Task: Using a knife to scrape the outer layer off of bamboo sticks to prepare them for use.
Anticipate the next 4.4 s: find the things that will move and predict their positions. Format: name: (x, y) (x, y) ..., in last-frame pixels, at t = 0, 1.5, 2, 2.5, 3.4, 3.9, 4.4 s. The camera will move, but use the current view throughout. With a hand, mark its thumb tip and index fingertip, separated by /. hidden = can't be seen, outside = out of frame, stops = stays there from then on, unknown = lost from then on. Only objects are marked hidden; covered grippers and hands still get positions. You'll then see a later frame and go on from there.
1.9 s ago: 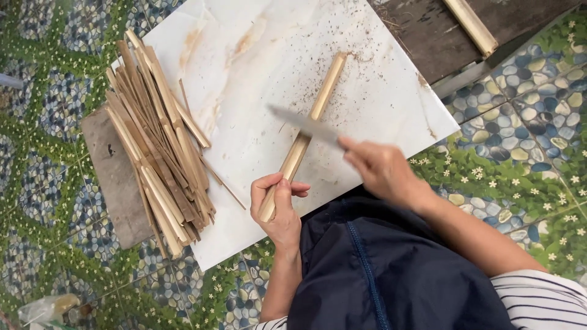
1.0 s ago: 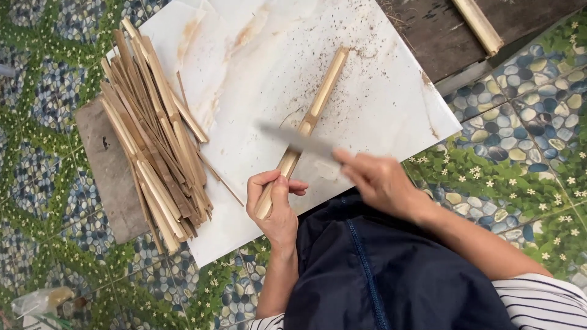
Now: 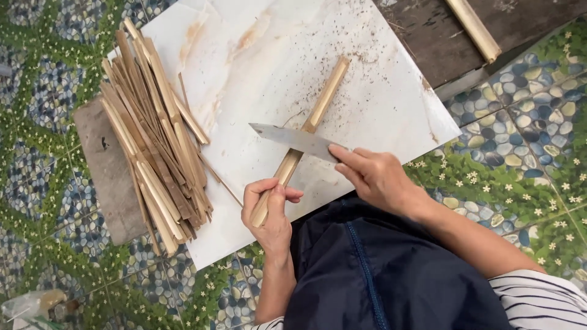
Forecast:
steel knife: (312, 144) (334, 108) (346, 100) (310, 151) (328, 107) (337, 106) (309, 156)
split bamboo stick: (301, 142) (293, 149) (284, 160) (286, 161) (282, 161) (278, 161) (288, 161)
left hand: (279, 185)/(277, 183) (267, 194)/(264, 191) (256, 204)/(255, 198) (264, 209)/(263, 204) (257, 204)/(256, 201) (253, 201)/(250, 199) (268, 206)/(257, 201)
right hand: (340, 164)/(328, 147) (352, 133)/(348, 121) (364, 120)/(357, 115) (339, 173)/(330, 151) (345, 131)/(342, 118) (353, 129)/(348, 118) (341, 174)/(327, 158)

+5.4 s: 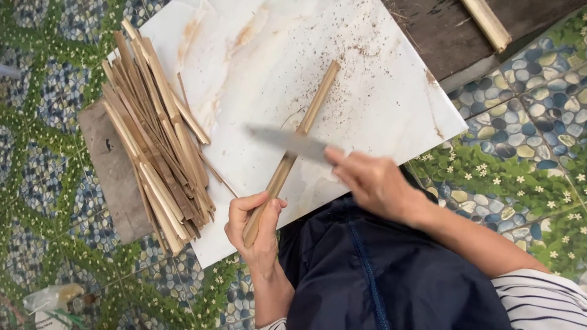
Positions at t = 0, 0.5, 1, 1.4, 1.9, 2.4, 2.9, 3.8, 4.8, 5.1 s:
steel knife: (308, 148) (306, 147) (322, 121) (304, 144) (292, 161) (319, 118) (296, 148) (302, 144) (299, 146) (310, 126)
split bamboo stick: (291, 154) (289, 153) (287, 153) (286, 146) (284, 147) (283, 149) (277, 147) (280, 152) (286, 152) (285, 153)
left hand: (277, 201)/(268, 198) (272, 198)/(264, 196) (270, 197)/(261, 194) (269, 191)/(260, 189) (268, 192)/(259, 190) (267, 194)/(258, 192) (262, 194)/(254, 191) (265, 198)/(256, 196) (272, 197)/(264, 194) (269, 198)/(261, 194)
right hand: (337, 169)/(322, 149) (333, 171)/(321, 153) (344, 146)/(338, 129) (331, 167)/(319, 146) (322, 179)/(310, 165) (339, 145)/(334, 132) (323, 167)/(310, 149) (327, 164)/(316, 148) (324, 165)/(312, 150) (332, 153)/(325, 140)

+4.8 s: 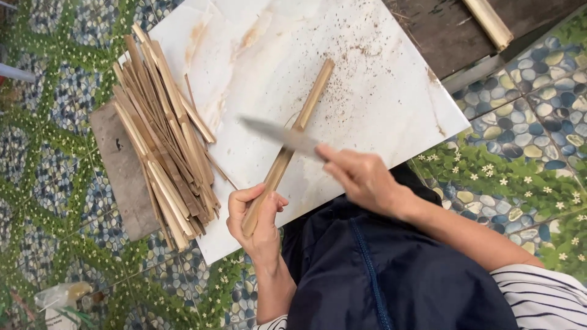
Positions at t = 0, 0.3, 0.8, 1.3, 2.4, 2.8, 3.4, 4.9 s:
steel knife: (302, 143) (312, 124) (340, 103) (329, 118) (310, 139) (325, 118) (304, 158) (313, 132)
left hand: (274, 192)/(267, 189) (272, 194)/(264, 190) (277, 198)/(269, 194) (275, 194)/(274, 199) (288, 193)/(283, 203) (289, 196)/(284, 208) (286, 197)/(282, 207) (290, 203)/(285, 211)
right hand: (325, 162)/(315, 147) (334, 150)/(327, 138) (359, 130)/(352, 118) (347, 146)/(343, 133) (340, 159)/(328, 142) (347, 143)/(340, 125) (331, 175)/(319, 160) (339, 153)/(330, 146)

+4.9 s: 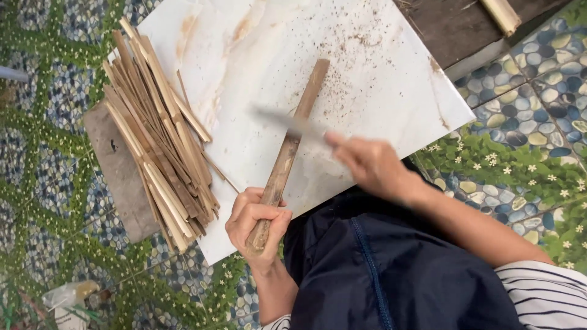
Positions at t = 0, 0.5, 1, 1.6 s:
steel knife: (309, 130) (329, 104) (304, 136) (311, 124)
split bamboo stick: (287, 155) (277, 166) (270, 166) (266, 162)
left hand: (287, 206)/(282, 215) (263, 221)/(258, 227) (245, 220)/(244, 227) (237, 213)/(237, 218)
right hand: (337, 151)/(327, 144) (350, 132)/(343, 116) (330, 161)/(322, 139) (335, 144)/(329, 128)

